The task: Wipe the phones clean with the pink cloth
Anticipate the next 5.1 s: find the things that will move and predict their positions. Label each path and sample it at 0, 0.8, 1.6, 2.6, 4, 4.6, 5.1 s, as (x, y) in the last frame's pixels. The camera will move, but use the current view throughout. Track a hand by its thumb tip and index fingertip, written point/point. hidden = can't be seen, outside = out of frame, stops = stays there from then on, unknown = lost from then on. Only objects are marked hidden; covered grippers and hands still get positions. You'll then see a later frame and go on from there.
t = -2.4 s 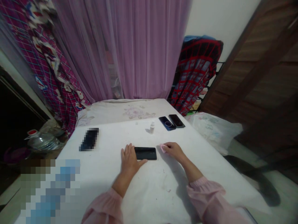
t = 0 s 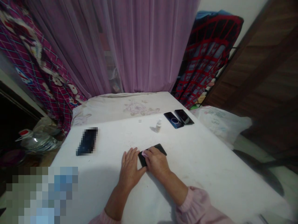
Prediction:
pink cloth: (146, 154) (154, 148) (160, 146) (148, 154) (158, 151) (161, 148) (161, 148)
right hand: (145, 155)/(142, 155) (155, 148)/(153, 148) (160, 145)/(158, 145) (148, 156)/(146, 155) (161, 151)/(158, 148) (161, 145)/(159, 145) (162, 146)/(160, 146)

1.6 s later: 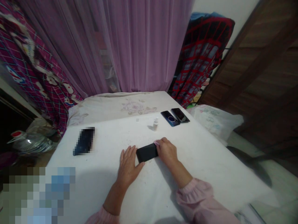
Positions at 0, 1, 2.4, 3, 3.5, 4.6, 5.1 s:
pink cloth: (157, 144) (146, 152) (156, 149) (159, 146) (159, 146) (147, 151) (147, 151)
right hand: (157, 143)/(155, 143) (146, 154)/(144, 153) (159, 149)/(155, 146) (158, 143)/(157, 143) (159, 144)/(157, 144) (148, 149)/(145, 149) (147, 149)/(145, 149)

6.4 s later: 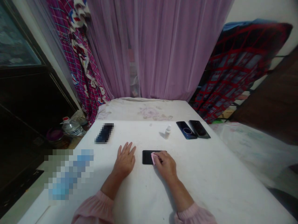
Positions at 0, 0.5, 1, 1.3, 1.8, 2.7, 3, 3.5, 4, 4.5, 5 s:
pink cloth: (155, 157) (154, 158) (155, 157) (157, 155) (154, 155) (157, 155) (159, 156) (153, 155) (163, 155) (157, 154) (158, 153)
left hand: (132, 156)/(136, 147) (133, 156)/(136, 148) (133, 156)/(136, 147) (133, 156)/(136, 148) (133, 156)/(136, 148) (149, 168)/(146, 148) (148, 163)/(147, 150) stops
right hand: (156, 155)/(153, 155) (156, 155)/(153, 155) (156, 155)/(154, 154) (160, 154)/(156, 151) (156, 156)/(153, 153) (158, 155)/(156, 152) (159, 154)/(157, 154) (154, 154)/(152, 154) (164, 152)/(162, 152) (158, 152)/(156, 152) (158, 151)/(157, 151)

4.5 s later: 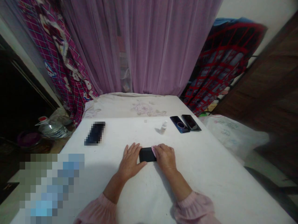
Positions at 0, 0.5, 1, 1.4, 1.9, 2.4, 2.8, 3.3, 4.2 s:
pink cloth: (154, 151) (154, 150) (157, 148) (160, 149) (160, 150) (164, 156) (161, 148) (163, 154) (162, 150)
right hand: (155, 148)/(153, 149) (155, 148)/(153, 148) (157, 146)/(155, 147) (160, 147)/(158, 147) (160, 149)/(158, 149) (166, 155)/(162, 154) (162, 147)/(159, 146) (165, 153)/(162, 152) (163, 148)/(161, 147)

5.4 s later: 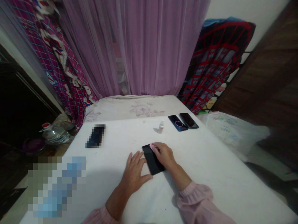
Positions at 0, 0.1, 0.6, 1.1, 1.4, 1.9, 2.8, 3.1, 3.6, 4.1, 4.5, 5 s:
black smartphone: (154, 159) (154, 158) (154, 158) (154, 158) (155, 159) (154, 159) (154, 159) (153, 158) (147, 155) stops
pink cloth: (153, 147) (150, 147) (152, 150) (157, 152) (158, 153) (159, 153) (150, 153) (163, 152) (154, 147) (158, 151) (159, 153) (148, 146)
left hand: (150, 176)/(148, 162) (151, 176)/(149, 163) (147, 163)/(149, 161) (148, 161)/(151, 150) (150, 163)/(151, 148) (150, 166)/(146, 152) (149, 165)/(145, 150) (149, 165)/(144, 151) (145, 163)/(139, 150) (145, 161)/(143, 149) (143, 159)/(141, 148) (142, 167)/(142, 160)
right hand: (154, 147)/(150, 145) (152, 146)/(148, 145) (152, 149)/(149, 149) (158, 152)/(154, 152) (159, 153)/(155, 152) (159, 153)/(155, 152) (151, 152)/(146, 152) (163, 152)/(161, 152) (154, 145)/(152, 144) (158, 149)/(155, 149) (160, 151)/(157, 150) (150, 145)/(147, 145)

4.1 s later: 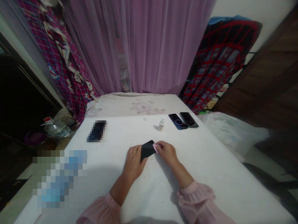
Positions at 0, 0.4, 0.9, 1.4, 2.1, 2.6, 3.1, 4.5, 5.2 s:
black smartphone: (146, 151) (145, 149) (145, 150) (148, 152) (149, 152) (151, 156) (151, 154) (151, 156) (147, 146)
pink cloth: (157, 147) (158, 149) (148, 143) (142, 142) (158, 149) (162, 149) (161, 147) (157, 151) (154, 140)
left hand: (144, 157)/(143, 146) (143, 155)/(140, 144) (141, 162)/(142, 156) (143, 154)/(139, 138) (144, 156)/(140, 137) (147, 162)/(143, 146) (148, 161)/(143, 144) (146, 161)/(140, 146) (143, 153)/(137, 140)
right hand: (157, 146)/(155, 145) (159, 147)/(156, 147) (149, 141)/(147, 142) (143, 141)/(141, 140) (158, 148)/(156, 148) (162, 146)/(161, 147) (162, 145)/(160, 144) (157, 149)/(154, 149) (155, 138)/(152, 137)

